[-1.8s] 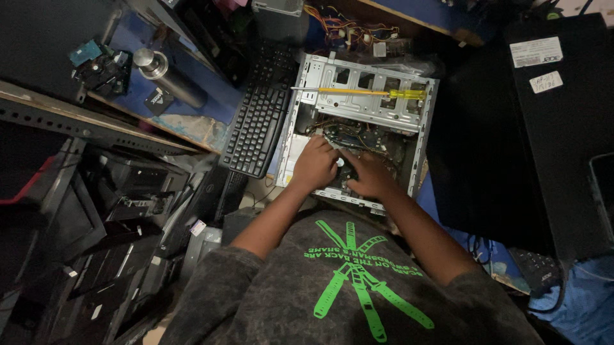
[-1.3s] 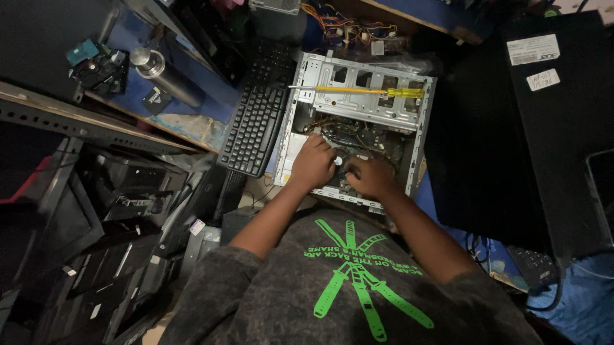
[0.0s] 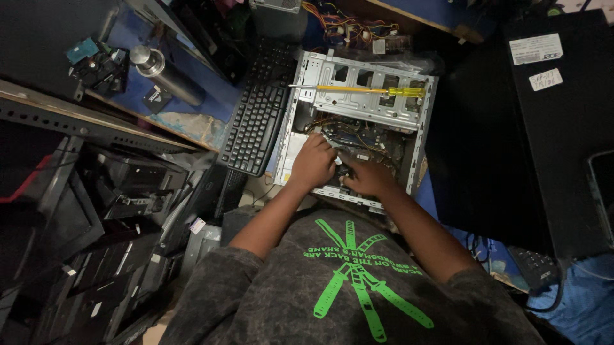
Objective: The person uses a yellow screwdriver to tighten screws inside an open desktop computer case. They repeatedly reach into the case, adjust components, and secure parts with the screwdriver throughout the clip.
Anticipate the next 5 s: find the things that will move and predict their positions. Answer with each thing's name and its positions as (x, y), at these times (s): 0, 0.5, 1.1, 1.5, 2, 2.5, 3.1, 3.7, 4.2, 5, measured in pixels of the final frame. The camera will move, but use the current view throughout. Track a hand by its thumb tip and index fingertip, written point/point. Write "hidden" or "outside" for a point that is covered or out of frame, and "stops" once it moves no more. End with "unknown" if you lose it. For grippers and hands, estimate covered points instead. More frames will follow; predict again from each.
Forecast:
right hand: (344, 182)/(342, 154) (345, 179)/(346, 150) (338, 178)/(343, 175) (338, 180)/(348, 180) (342, 178)/(343, 173) (341, 178)/(353, 179) (338, 176)/(343, 169) (341, 176)/(353, 178) (339, 176)/(342, 158) (343, 169)/(355, 174)

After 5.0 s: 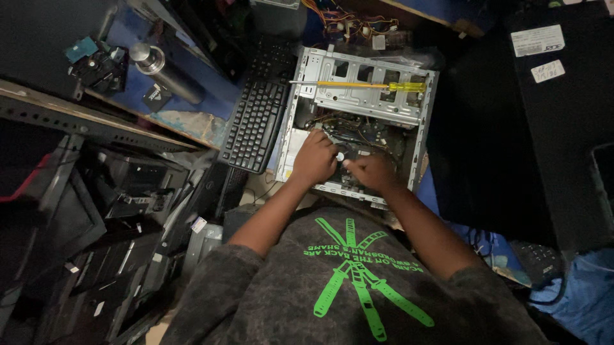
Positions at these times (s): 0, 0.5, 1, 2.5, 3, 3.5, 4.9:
left hand: (334, 157)/(334, 155) (337, 158)/(335, 155) (332, 147)/(332, 142) (329, 153)/(332, 132) (333, 161)/(333, 133) (329, 156)/(330, 134) (327, 157)/(328, 147)
right hand: (345, 166)/(357, 171) (350, 167)/(362, 173) (352, 171)/(343, 152) (346, 175)/(349, 177) (345, 176)/(337, 154) (346, 169)/(343, 167) (391, 104)/(395, 85)

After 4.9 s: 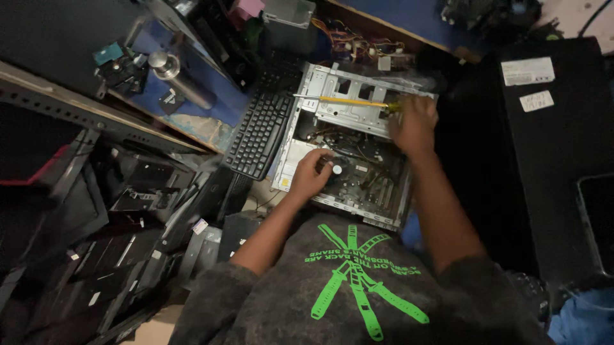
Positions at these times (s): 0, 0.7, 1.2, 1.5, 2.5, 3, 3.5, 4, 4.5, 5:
yellow screwdriver: (365, 103) (381, 124) (412, 144) (380, 134) (379, 127) (373, 127) (368, 144) (373, 143) (367, 145) (358, 155)
black smartphone: (599, 222) (599, 222) (599, 222) outside outside stops
left hand: (331, 165)/(331, 155) (343, 160)/(341, 141) (364, 156)/(373, 144) (353, 152)/(356, 140) (358, 153)/(358, 142) (360, 154)/(364, 143) (358, 161)/(362, 152) (358, 162)/(361, 150) (353, 169)/(356, 158) (349, 176)/(352, 164)
right hand: (394, 118)/(400, 100) (405, 137)/(402, 125) (569, 191)/outside (583, 213)/outside (580, 210)/outside (469, 171)/(490, 143) (371, 157)/(375, 135) (372, 151)/(385, 134) (363, 156)/(365, 136) (356, 164)/(359, 144)

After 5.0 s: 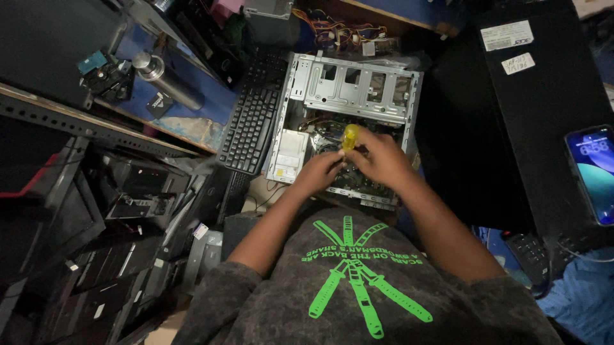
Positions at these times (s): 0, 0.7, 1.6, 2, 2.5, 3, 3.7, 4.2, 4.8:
yellow screwdriver: (348, 144) (338, 156) (337, 158) (351, 129) (351, 126) (349, 129) (350, 129) (349, 134) (358, 123)
left hand: (342, 166)/(344, 154) (337, 172)/(340, 159) (336, 169)/(343, 151) (345, 146)/(348, 137) (350, 144)/(350, 133) (346, 145)/(348, 134) (345, 144)/(347, 137) (339, 148)/(349, 137) (353, 141)/(352, 125)
right hand: (346, 153)/(346, 132) (332, 166)/(344, 150) (340, 166)/(334, 149) (350, 140)/(350, 123) (351, 137)/(351, 121) (349, 142)/(347, 124) (346, 142)/(350, 126) (341, 146)/(353, 125) (347, 136)/(362, 121)

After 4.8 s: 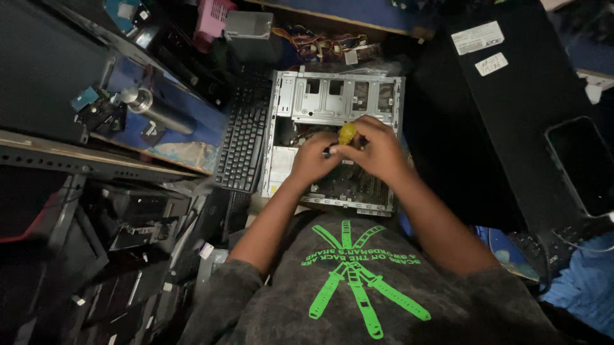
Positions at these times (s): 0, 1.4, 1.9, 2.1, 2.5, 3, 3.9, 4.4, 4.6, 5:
left hand: (343, 155)/(340, 139) (340, 159)/(342, 140) (345, 162)/(344, 141) (344, 159)/(348, 143) (344, 161)/(344, 144) (343, 159)/(343, 140) (345, 155)/(343, 138) (343, 154)/(340, 133) (341, 149)/(338, 127) (343, 152)/(337, 132)

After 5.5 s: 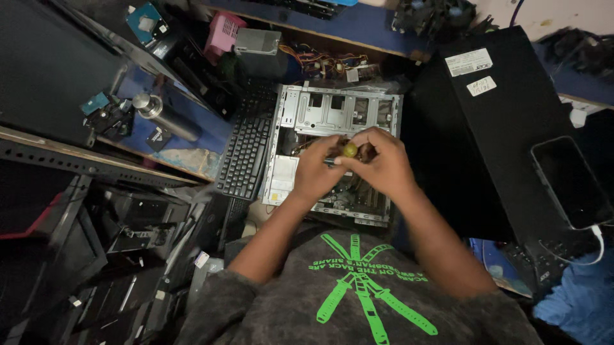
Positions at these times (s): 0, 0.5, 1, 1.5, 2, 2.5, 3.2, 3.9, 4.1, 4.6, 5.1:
left hand: (348, 159)/(341, 131) (350, 163)/(340, 128) (347, 157)/(335, 129) (348, 162)/(335, 135) (343, 159)/(337, 145) (344, 162)/(338, 139) (345, 163)/(337, 131) (349, 166)/(346, 141) (341, 160)/(340, 137) (343, 159)/(339, 133) (345, 155)/(338, 130)
right hand: (341, 158)/(353, 143) (340, 160)/(352, 142) (342, 159)/(342, 139) (337, 161)/(345, 142) (341, 160)/(342, 139) (333, 167)/(348, 143) (344, 162)/(348, 142) (340, 163)/(345, 144) (337, 162)/(343, 138) (340, 156)/(347, 137) (345, 159)/(341, 133)

